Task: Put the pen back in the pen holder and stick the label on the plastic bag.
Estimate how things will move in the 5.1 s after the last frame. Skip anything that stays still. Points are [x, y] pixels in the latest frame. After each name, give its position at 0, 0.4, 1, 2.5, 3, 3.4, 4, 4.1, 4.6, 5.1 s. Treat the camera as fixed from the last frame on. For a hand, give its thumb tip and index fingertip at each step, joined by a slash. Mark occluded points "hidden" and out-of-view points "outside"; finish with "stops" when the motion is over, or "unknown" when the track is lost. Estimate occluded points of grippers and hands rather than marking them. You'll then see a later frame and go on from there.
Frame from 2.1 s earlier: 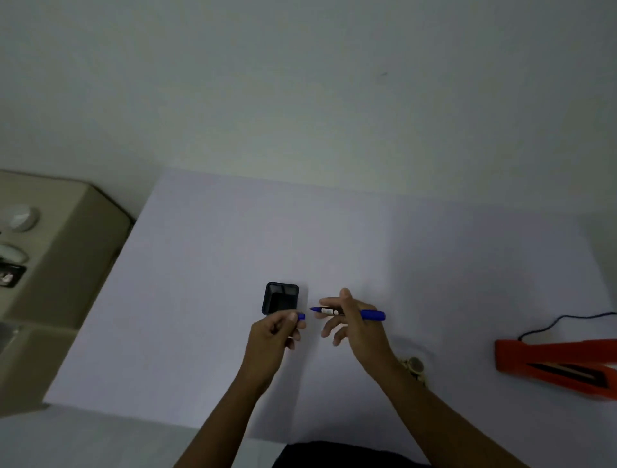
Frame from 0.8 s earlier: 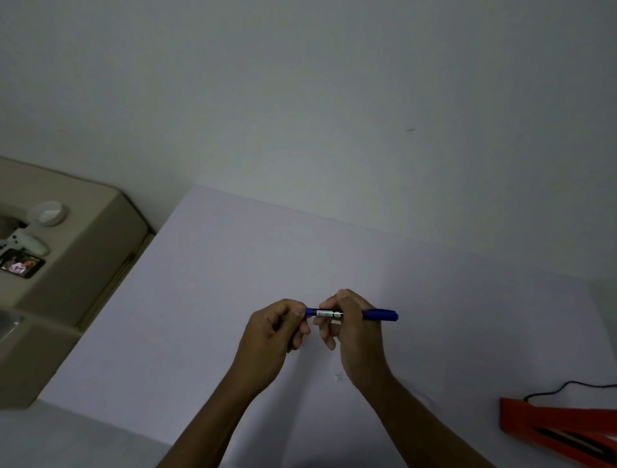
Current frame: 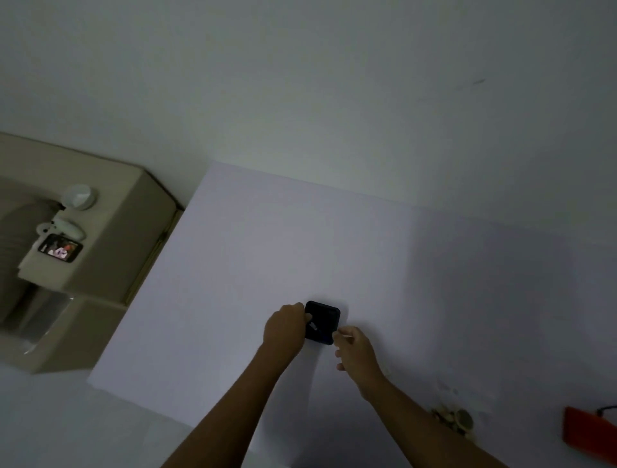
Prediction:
blue marker pen: [314, 327] [317, 307] [328, 251] stops
small blue pen cap: [318, 301] [311, 291] [323, 237] stops
black mesh pen holder: [322, 322] [323, 311] [334, 256] stops
small white label: [347, 336] [346, 323] [351, 265] [385, 378] [381, 377] [395, 391] [441, 401] [453, 399] [484, 387] [467, 390]
left hand: [303, 313]/[297, 318] [313, 313]/[311, 312] [323, 258]/[320, 256] [379, 375]/[379, 377] [376, 373]/[378, 381] [365, 365]/[363, 373] [432, 387]/[439, 393] [440, 387]/[448, 393] [475, 379]/[479, 382] [463, 379]/[462, 384]
right hand: [336, 333]/[334, 334] [334, 320]/[333, 321] [344, 268]/[343, 265] [387, 379]/[386, 372] [386, 374]/[383, 371] [402, 385]/[399, 381] [444, 397]/[445, 356] [457, 395]/[457, 357] [492, 399]/[487, 398] [478, 392]/[476, 396]

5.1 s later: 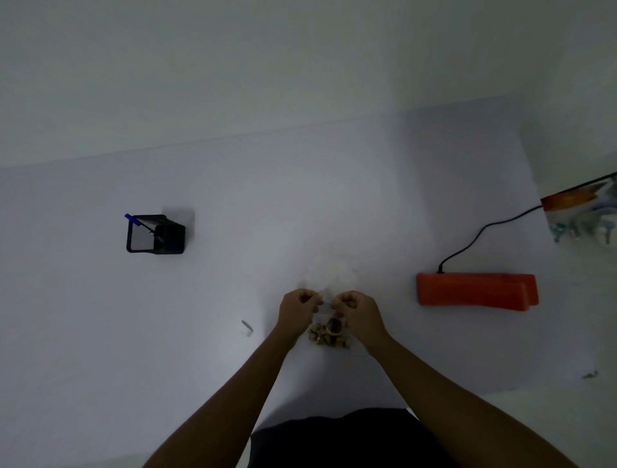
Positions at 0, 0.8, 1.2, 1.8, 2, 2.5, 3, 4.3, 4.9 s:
small white label: [326, 304] [331, 304] [332, 303] [331, 297] [337, 298] [333, 297] [335, 298] [300, 214] [303, 214]
clear plastic bag of brass parts: [330, 307] [330, 307] [335, 297] [335, 298] [335, 298] [335, 298] [336, 299] [301, 219] [303, 218]
left hand: [319, 298]/[321, 301] [324, 297]/[324, 299] [326, 295]/[322, 298] [316, 298]/[312, 293] [341, 296]/[315, 294] [325, 296]/[315, 296] [312, 303]/[316, 299] [296, 250]/[278, 242] [389, 297]/[373, 284]
right hand: [335, 301]/[336, 305] [339, 299]/[339, 302] [339, 296]/[346, 301] [341, 296]/[350, 300] [341, 297]/[349, 300] [341, 295]/[351, 299] [351, 294]/[355, 298] [322, 235]/[321, 235] [412, 305]/[406, 304]

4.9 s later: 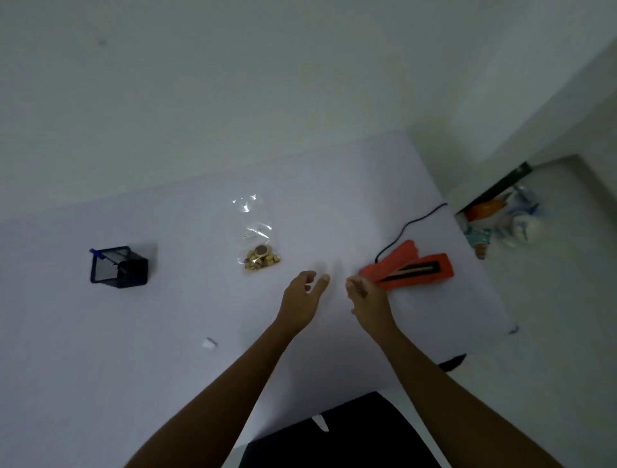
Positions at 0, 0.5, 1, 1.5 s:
orange heat sealer: [407, 269] [414, 269] [393, 237] [379, 204]
left hand: [326, 276]/[316, 273] [387, 265]/[382, 282] [383, 230]/[371, 246] [364, 196]/[346, 215]
right hand: [348, 283]/[344, 285] [443, 297]/[458, 283] [434, 258]/[431, 233] [417, 232]/[416, 210]

